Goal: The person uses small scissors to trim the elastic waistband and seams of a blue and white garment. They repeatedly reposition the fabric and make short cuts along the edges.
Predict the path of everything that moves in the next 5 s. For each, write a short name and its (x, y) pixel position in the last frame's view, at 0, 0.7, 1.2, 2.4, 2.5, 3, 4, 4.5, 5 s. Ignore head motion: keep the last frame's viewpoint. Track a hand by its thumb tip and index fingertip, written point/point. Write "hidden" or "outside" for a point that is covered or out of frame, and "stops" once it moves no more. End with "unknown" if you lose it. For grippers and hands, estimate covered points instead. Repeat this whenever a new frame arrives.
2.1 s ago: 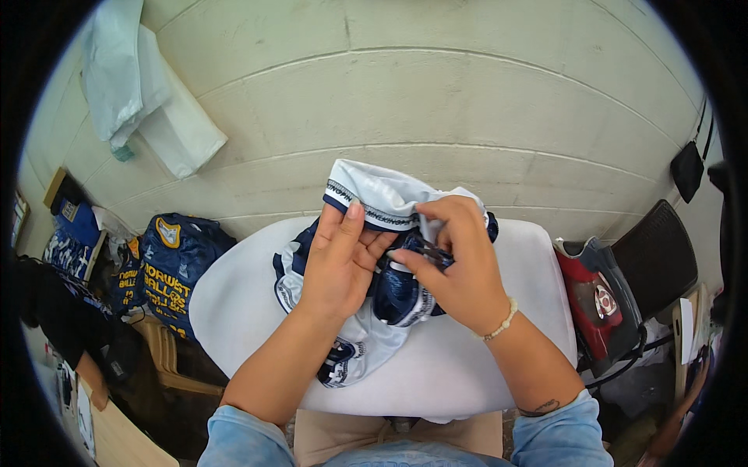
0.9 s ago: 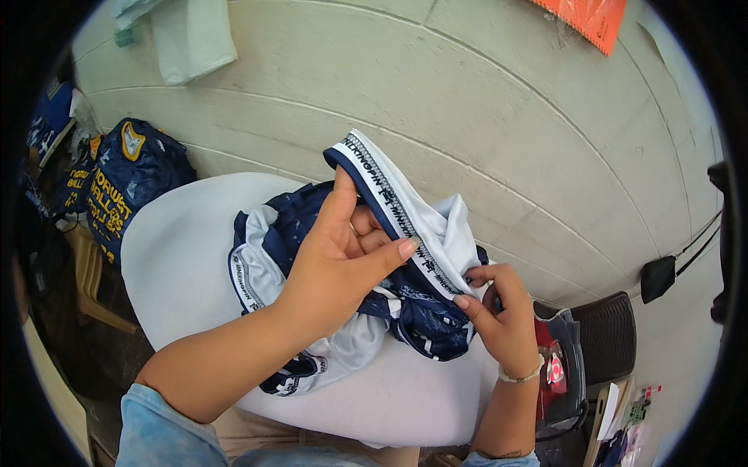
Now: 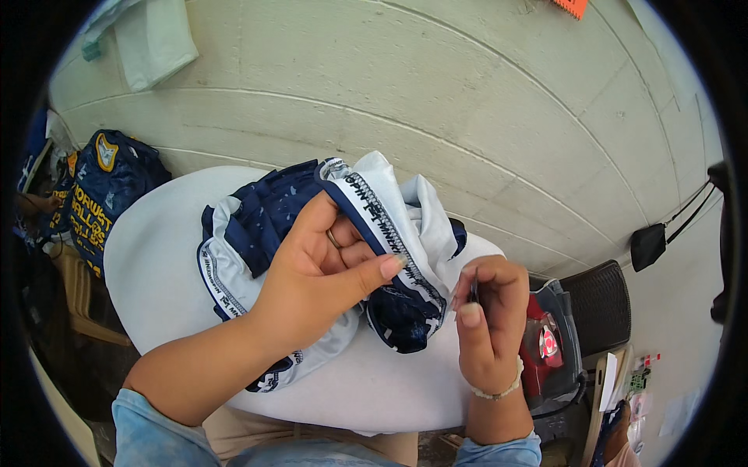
small blue-handled thread scissors: (475, 292) (445, 292) (446, 298) (443, 300) (444, 300) (452, 291) (442, 300) (444, 296) (449, 302)
left hand: (392, 266)/(379, 185) (395, 281)/(377, 184) (396, 287)/(383, 190) (397, 290)/(381, 195) (397, 290)/(381, 195) (385, 254)/(369, 180) (397, 285)/(382, 190) (399, 282)/(385, 194) (386, 258)/(372, 180)
right hand: (436, 322)/(469, 270) (411, 316)/(449, 273) (417, 318)/(448, 281) (420, 313)/(442, 288) (419, 311)/(441, 288) (415, 293)/(437, 268) (408, 317)/(444, 286) (415, 309)/(442, 287) (411, 298)/(426, 284)

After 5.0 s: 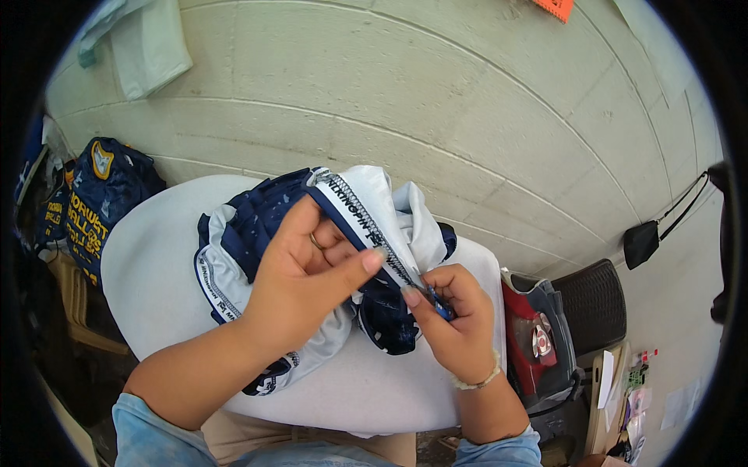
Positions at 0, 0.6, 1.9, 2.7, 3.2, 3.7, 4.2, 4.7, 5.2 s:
small blue-handled thread scissors: (438, 304) (433, 301) (432, 302) (435, 298) (442, 296) (450, 286) (443, 297) (448, 295) (432, 296)
left hand: (375, 261)/(361, 188) (375, 265)/(364, 193) (391, 287)/(384, 217) (382, 267)/(372, 202) (377, 257)/(366, 198) (369, 244)/(358, 190) (387, 275)/(368, 195) (387, 276)/(370, 197) (387, 279)/(376, 200)
right hand: (402, 300)/(415, 287) (401, 315)/(429, 284) (403, 313)/(428, 289) (404, 301)/(417, 294) (410, 297)/(423, 292) (428, 293)/(424, 289) (409, 299)/(421, 288) (420, 301)/(434, 271) (404, 312)/(425, 279)

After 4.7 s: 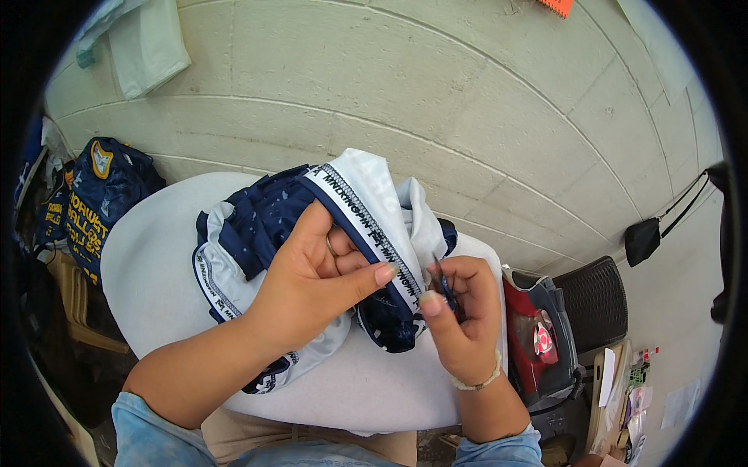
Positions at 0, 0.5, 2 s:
small blue-handled thread scissors: (448, 292) (431, 293) (438, 285)
right hand: (419, 298)/(434, 268) (403, 309)/(425, 276) (414, 301)/(428, 275)

